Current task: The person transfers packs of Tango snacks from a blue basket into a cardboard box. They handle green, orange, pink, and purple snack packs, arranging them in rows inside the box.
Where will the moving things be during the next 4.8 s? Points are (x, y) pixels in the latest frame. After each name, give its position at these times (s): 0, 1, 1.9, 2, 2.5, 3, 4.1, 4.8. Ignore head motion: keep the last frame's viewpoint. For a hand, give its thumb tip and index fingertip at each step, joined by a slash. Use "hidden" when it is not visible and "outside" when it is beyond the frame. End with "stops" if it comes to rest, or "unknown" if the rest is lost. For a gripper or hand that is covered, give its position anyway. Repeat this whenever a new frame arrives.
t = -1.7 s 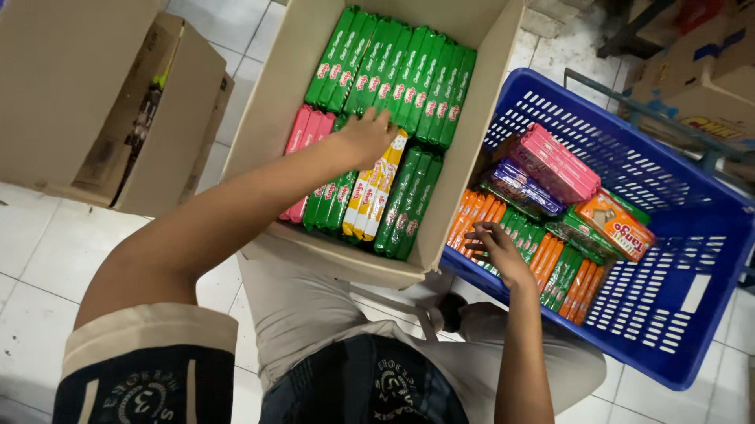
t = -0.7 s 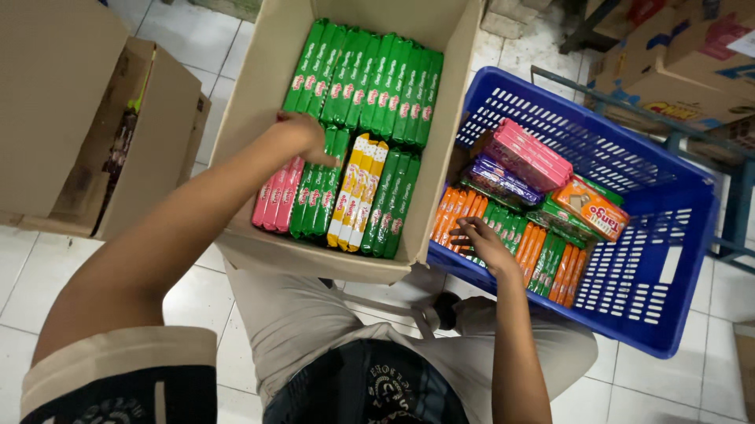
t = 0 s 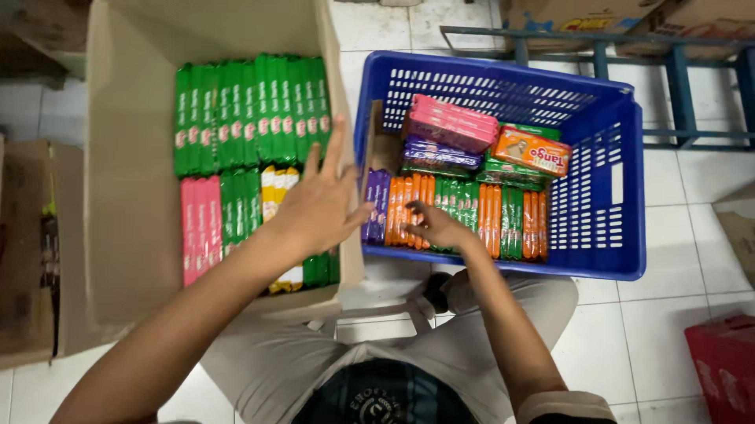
pink Tango wafer pack bundle: (452, 122) (446, 123) (266, 107) (241, 122) (243, 155) (231, 166) (225, 177) (217, 187)
purple Tango wafer pack bundle: (442, 157) (442, 157) (442, 157) (442, 157) (429, 153) (432, 152) (477, 158) (268, 157)
left hand: (364, 207)/(358, 166) (355, 208)/(359, 175) (237, 154)/(207, 102) (228, 159)/(196, 124) (243, 176)/(204, 153) (259, 200)/(207, 146) (302, 170)/(260, 134) (269, 182)/(222, 129)
right hand: (404, 223)/(409, 205) (445, 146)/(463, 122) (431, 193)/(443, 168) (429, 209)/(443, 186) (430, 185)/(438, 167) (443, 152)/(446, 143) (471, 186)/(482, 159) (439, 233)/(431, 196)

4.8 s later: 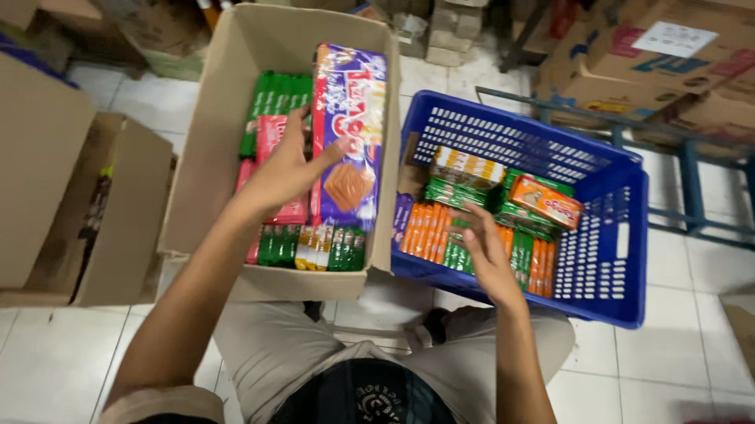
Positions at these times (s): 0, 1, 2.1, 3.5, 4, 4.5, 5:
purple Tango wafer pack bundle: (348, 135) (358, 175) (351, 174) stops
yellow Tango wafer pack bundle: (468, 168) (473, 168) (491, 147) (311, 119) (318, 106) (327, 105) (337, 96)
left hand: (356, 145)/(321, 107) (373, 170)/(345, 128) (382, 158)/(363, 129) (316, 118)/(285, 99) (332, 107)/(301, 75) (340, 103)/(316, 82) (365, 120)/(333, 91)
right hand: (467, 231)/(464, 203) (467, 199)/(476, 173) (485, 161)/(509, 149) (464, 265)/(468, 261) stops

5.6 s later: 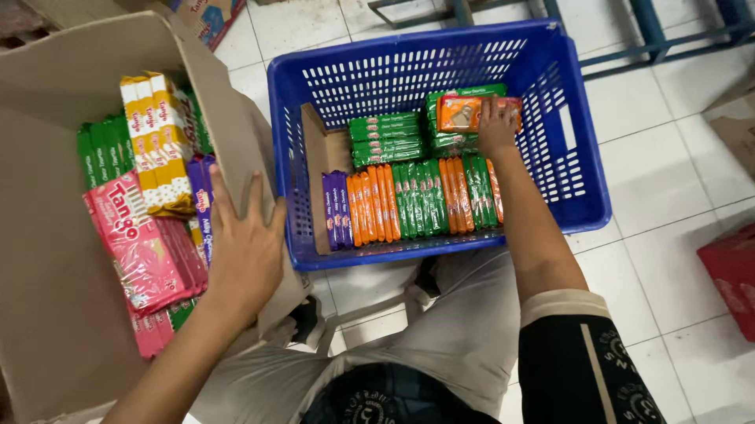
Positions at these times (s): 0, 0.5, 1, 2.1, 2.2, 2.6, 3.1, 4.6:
orange Tango wafer pack: (477, 114) (466, 132) (401, 200) (405, 197) stops
green Tango wafer pack bundle: (460, 139) (460, 139) (460, 139) (474, 132) (474, 130) (414, 132) (357, 176) (166, 211)
left hand: (275, 244)/(280, 205) (274, 251)/(285, 206) (293, 243)/(285, 204) (292, 243)/(278, 212) (289, 242)/(279, 211) (293, 245)/(279, 210) (334, 249)/(300, 165) (157, 225)/(92, 188)
right hand: (473, 143)/(485, 105) (463, 141)/(473, 115) (418, 213)/(394, 174) (454, 148)/(450, 118) (447, 137)/(443, 124) (412, 145)/(417, 112) (377, 173)/(386, 147) (394, 226)/(405, 213)

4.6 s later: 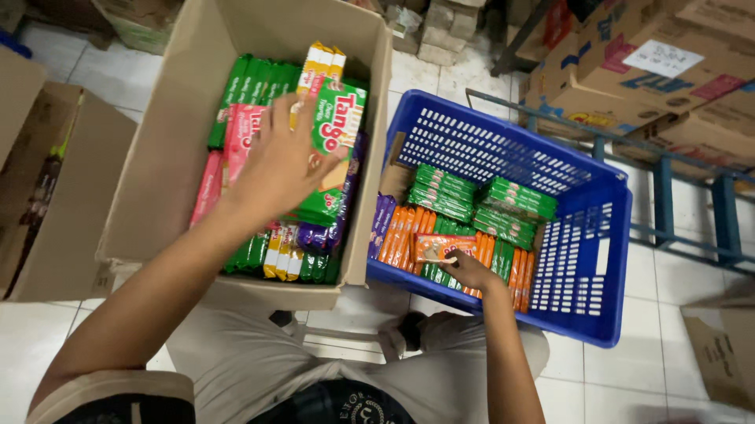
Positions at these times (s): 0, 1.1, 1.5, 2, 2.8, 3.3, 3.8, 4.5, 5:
green Tango wafer pack bundle: (520, 199) (523, 200) (517, 215) (516, 185) (302, 121) (248, 182) (237, 82) (228, 53) (225, 56)
left hand: (342, 157)/(311, 106) (399, 256)/(376, 243) (399, 255)/(386, 244) (438, 241)/(422, 205) (213, 171)/(200, 107) (82, 261)/(98, 151) (218, 108)/(155, 53) (241, 69)/(201, 19) (248, 64)/(222, 15)
right hand: (439, 263)/(447, 258) (514, 220)/(527, 194) (514, 202)/(523, 199) (508, 196)/(538, 179) (285, 238)/(306, 145) (250, 199)/(205, 131) (337, 68)/(349, 29) (431, 199)/(435, 192) (398, 223)/(402, 210)

